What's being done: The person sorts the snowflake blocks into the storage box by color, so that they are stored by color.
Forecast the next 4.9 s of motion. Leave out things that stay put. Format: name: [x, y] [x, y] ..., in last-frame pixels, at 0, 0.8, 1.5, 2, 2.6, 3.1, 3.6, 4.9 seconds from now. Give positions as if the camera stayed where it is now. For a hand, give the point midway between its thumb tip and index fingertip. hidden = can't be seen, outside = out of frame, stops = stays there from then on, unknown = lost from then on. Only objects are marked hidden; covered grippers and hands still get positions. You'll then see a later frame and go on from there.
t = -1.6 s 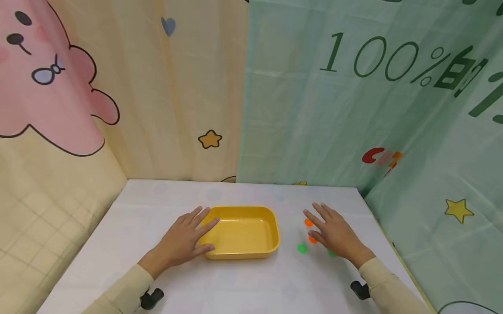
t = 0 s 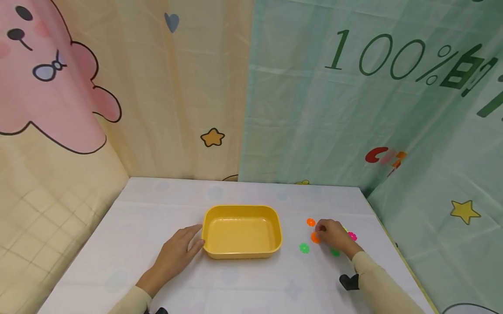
orange snowflake block: [316, 237] [279, 201] [238, 210] [220, 220] [217, 226] stops
right hand: [316, 235] [280, 199] [238, 209] [222, 219] [219, 225] [219, 225] [226, 217] [330, 207]

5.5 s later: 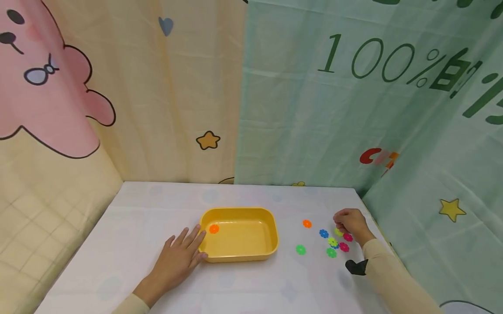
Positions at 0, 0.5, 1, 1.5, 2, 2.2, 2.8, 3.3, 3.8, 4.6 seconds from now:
orange snowflake block: [307, 223] [307, 223] [307, 223] [307, 223] [307, 224] [307, 225] [308, 226] [307, 216] [299, 205] [267, 202]
right hand: [335, 219] [319, 221] [310, 222] [309, 226] [308, 226] [306, 225] [309, 225] [308, 216] [299, 205] [267, 201]

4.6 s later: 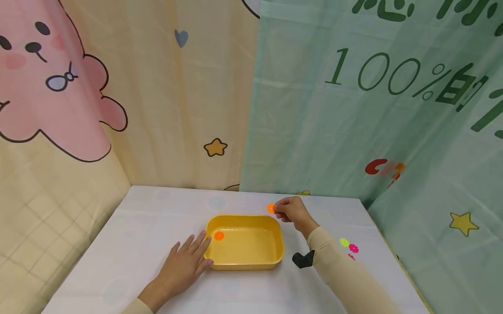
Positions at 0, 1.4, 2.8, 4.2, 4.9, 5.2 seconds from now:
orange snowflake block: [272, 208] [226, 236] [218, 245] stops
right hand: [273, 208] [227, 236] [222, 244] [302, 205] [345, 217] [353, 224]

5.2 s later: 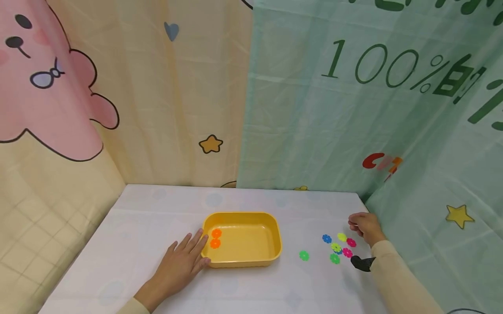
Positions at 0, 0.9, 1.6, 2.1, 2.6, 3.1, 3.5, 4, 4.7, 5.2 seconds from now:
pink snowflake block: [351, 242] [351, 242] [351, 242] [351, 241] [352, 242] [353, 243] [348, 229] [328, 214] [301, 204] [286, 202]
right hand: [351, 220] [353, 242] [355, 245] [354, 244] [353, 244] [355, 242] [352, 229] [331, 214] [303, 203] [288, 201]

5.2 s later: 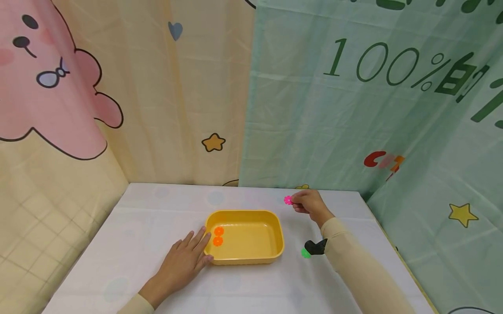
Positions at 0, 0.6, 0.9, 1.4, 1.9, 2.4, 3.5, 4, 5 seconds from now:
pink snowflake block: [288, 201] [272, 203] [260, 206] [248, 210] [239, 215] [234, 222] [229, 229] stops
right hand: [290, 199] [272, 202] [260, 205] [248, 208] [238, 215] [233, 222] [230, 230] [231, 229] [261, 204]

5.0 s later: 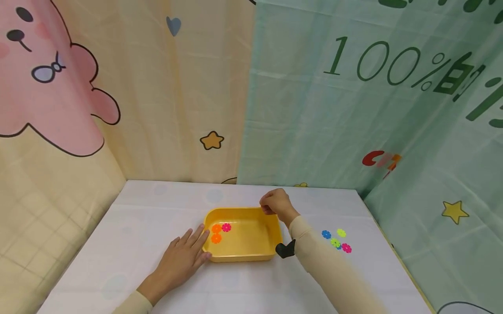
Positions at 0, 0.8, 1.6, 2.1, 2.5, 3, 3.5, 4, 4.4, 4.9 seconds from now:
pink snowflake block: [347, 248] [347, 248] [347, 248] [347, 248] [346, 248] [346, 247] [349, 242] [349, 227] [346, 221] [336, 214]
right hand: [259, 203] [323, 210] [349, 239] [347, 246] [347, 249] [348, 250] [351, 242] [353, 229] [350, 222] [339, 215]

